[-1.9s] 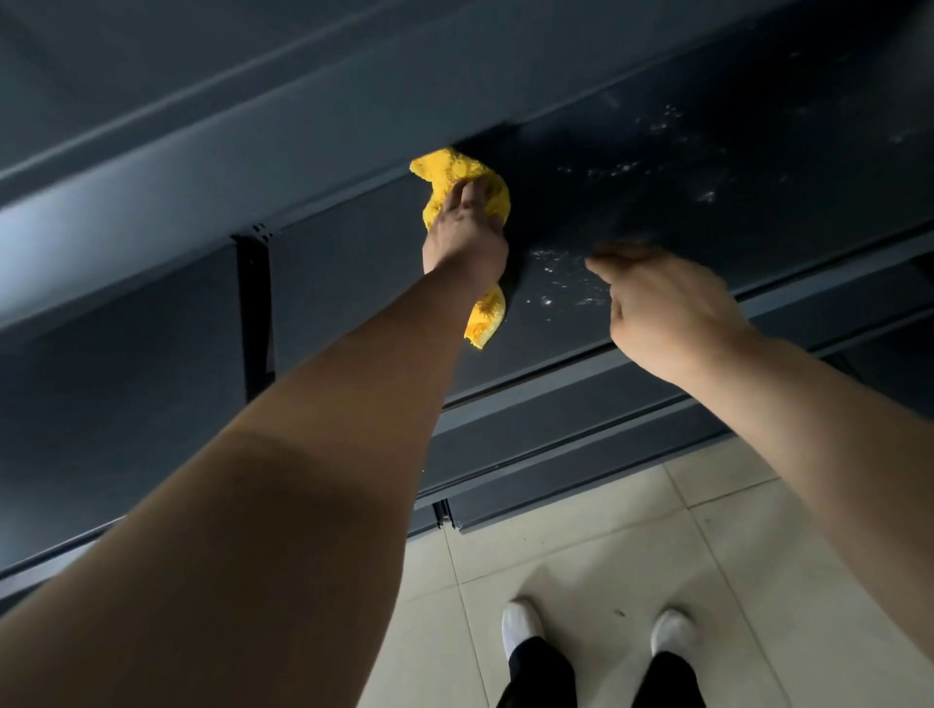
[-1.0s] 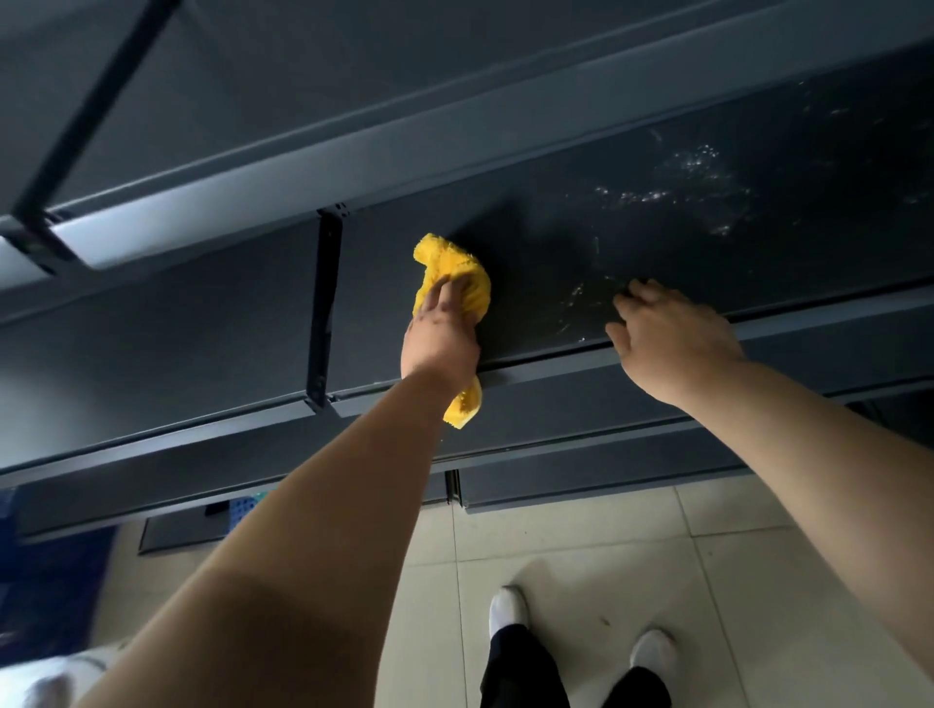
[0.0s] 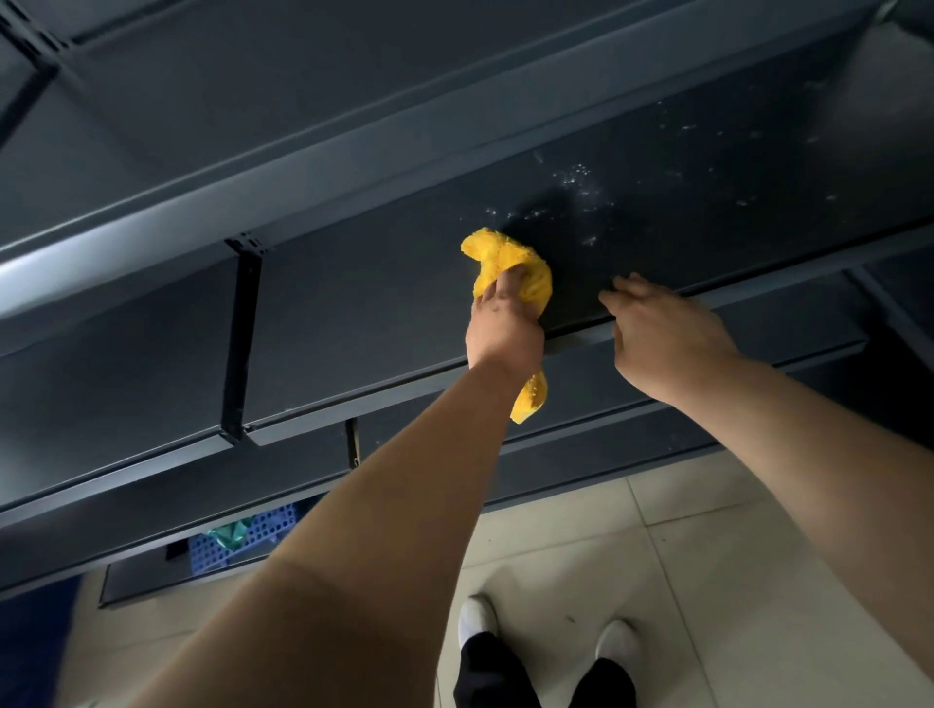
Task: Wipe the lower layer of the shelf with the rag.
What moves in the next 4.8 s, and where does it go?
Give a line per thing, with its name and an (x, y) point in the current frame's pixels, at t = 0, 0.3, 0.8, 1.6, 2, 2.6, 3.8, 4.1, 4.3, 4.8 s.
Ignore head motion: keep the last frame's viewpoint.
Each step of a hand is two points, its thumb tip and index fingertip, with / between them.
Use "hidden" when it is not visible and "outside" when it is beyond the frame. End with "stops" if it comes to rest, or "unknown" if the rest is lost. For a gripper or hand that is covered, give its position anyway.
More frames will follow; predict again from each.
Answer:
yellow rag: (512, 280) (496, 301) (448, 282) (452, 220) (499, 204) (627, 150) (515, 249) (564, 247) (618, 229) (773, 188)
left hand: (524, 304)/(519, 262) (463, 273)/(470, 252) (475, 312)/(458, 277) (470, 218)/(444, 200) (513, 196)/(493, 175) (656, 154)/(635, 134) (528, 264)/(511, 245) (591, 267)/(559, 249) (647, 253)/(616, 231) (776, 194)/(749, 154)
right hand: (631, 325)/(605, 293) (614, 316)/(593, 284) (606, 317)/(581, 287) (601, 276)/(588, 257) (648, 245)/(644, 224) (741, 222)/(720, 213) (704, 267)/(680, 237) (716, 257)/(686, 236) (787, 229)/(754, 199) (878, 198)/(839, 169)

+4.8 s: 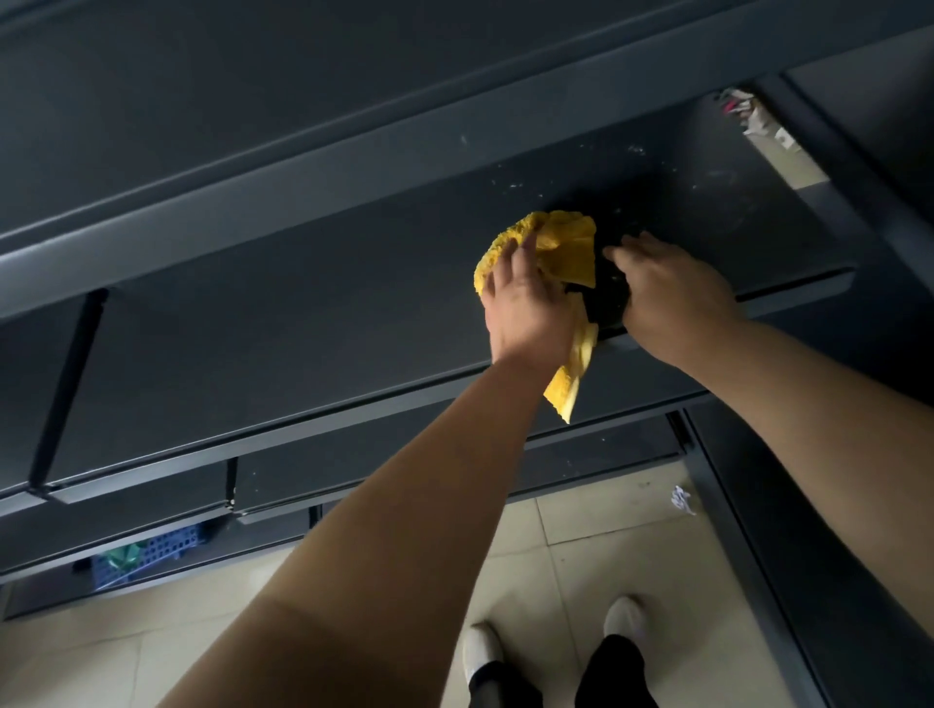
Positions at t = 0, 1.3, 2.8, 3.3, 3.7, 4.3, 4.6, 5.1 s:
yellow rag: (549, 270) (580, 177) (471, 302) (662, 262) (742, 219) (673, 154) (602, 161) (526, 169)
left hand: (546, 278)/(530, 232) (477, 241)/(478, 217) (376, 328)/(388, 289) (528, 295)/(543, 249) (567, 252)/(563, 213) (503, 238)/(503, 206) (458, 233)/(457, 193) (471, 241)/(465, 216)
right hand: (637, 289)/(612, 253) (585, 192)/(566, 139) (488, 344)/(452, 286) (685, 308)/(652, 245) (748, 258)/(734, 202) (672, 182)/(663, 122) (591, 177)/(586, 120) (535, 171)/(509, 150)

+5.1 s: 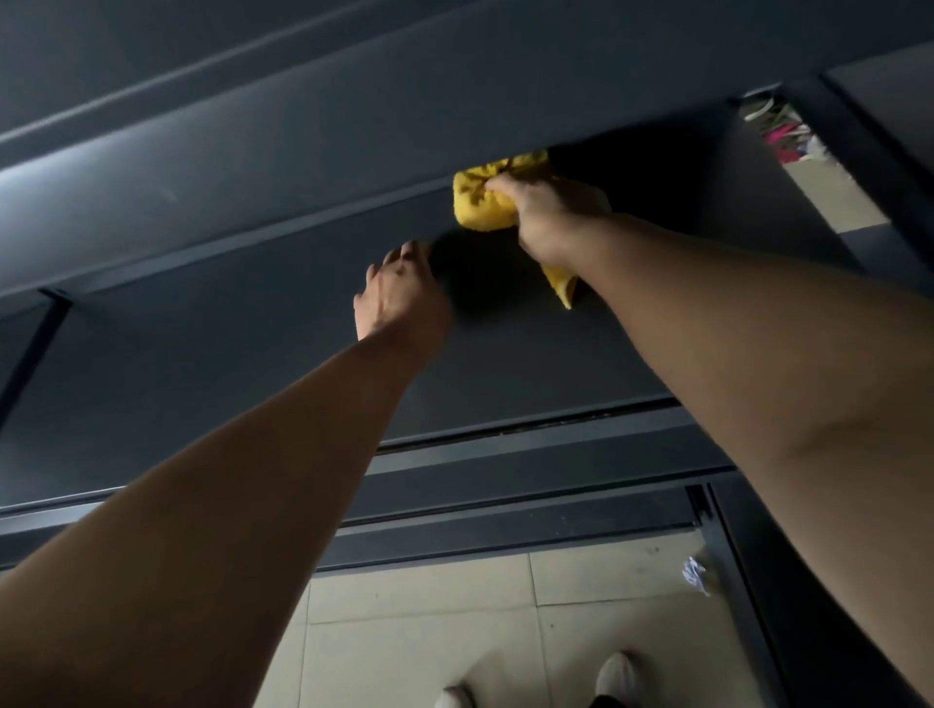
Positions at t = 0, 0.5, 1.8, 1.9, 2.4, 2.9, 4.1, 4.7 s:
yellow rag: (506, 200) (723, 167) (278, 428) (254, 400) (336, 387) (523, 300) (668, 190) (404, 315)
left hand: (428, 283)/(428, 252) (521, 280)/(539, 239) (152, 405)/(199, 354) (140, 403)/(186, 353) (394, 394)/(369, 308) (567, 338)/(565, 266) (698, 199)/(694, 134) (438, 265)/(421, 270)
right hand: (515, 203)/(489, 177) (740, 215)/(706, 148) (263, 420)/(268, 347) (240, 373)/(267, 309) (460, 387)/(459, 327) (776, 414)/(718, 365) (753, 303)/(730, 258) (510, 316)/(487, 286)

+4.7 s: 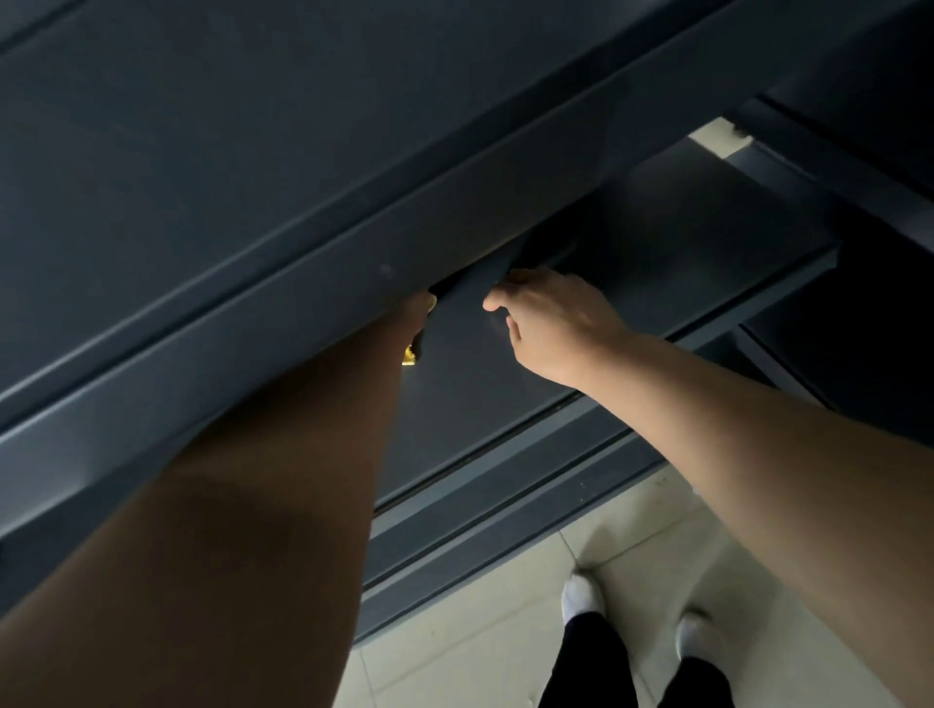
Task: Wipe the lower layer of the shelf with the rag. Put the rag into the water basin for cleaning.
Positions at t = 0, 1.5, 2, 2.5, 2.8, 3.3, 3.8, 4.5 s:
yellow rag: (414, 342) outside outside outside outside outside hidden hidden
left hand: (427, 287)/(423, 295) outside/(301, 641) outside outside outside unknown
right hand: (516, 310)/(482, 291) (465, 673)/(395, 619) outside outside outside unknown

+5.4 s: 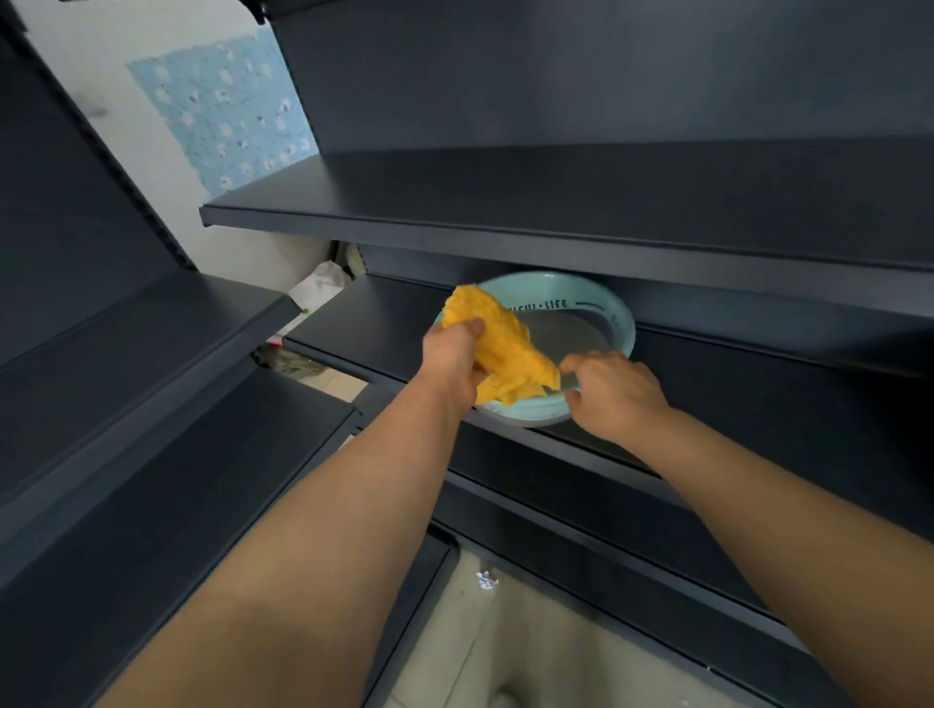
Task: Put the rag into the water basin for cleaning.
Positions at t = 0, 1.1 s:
left hand: (484, 325)/(466, 325) (465, 355)/(470, 363)
right hand: (572, 386)/(562, 368) (522, 377)/(522, 385)

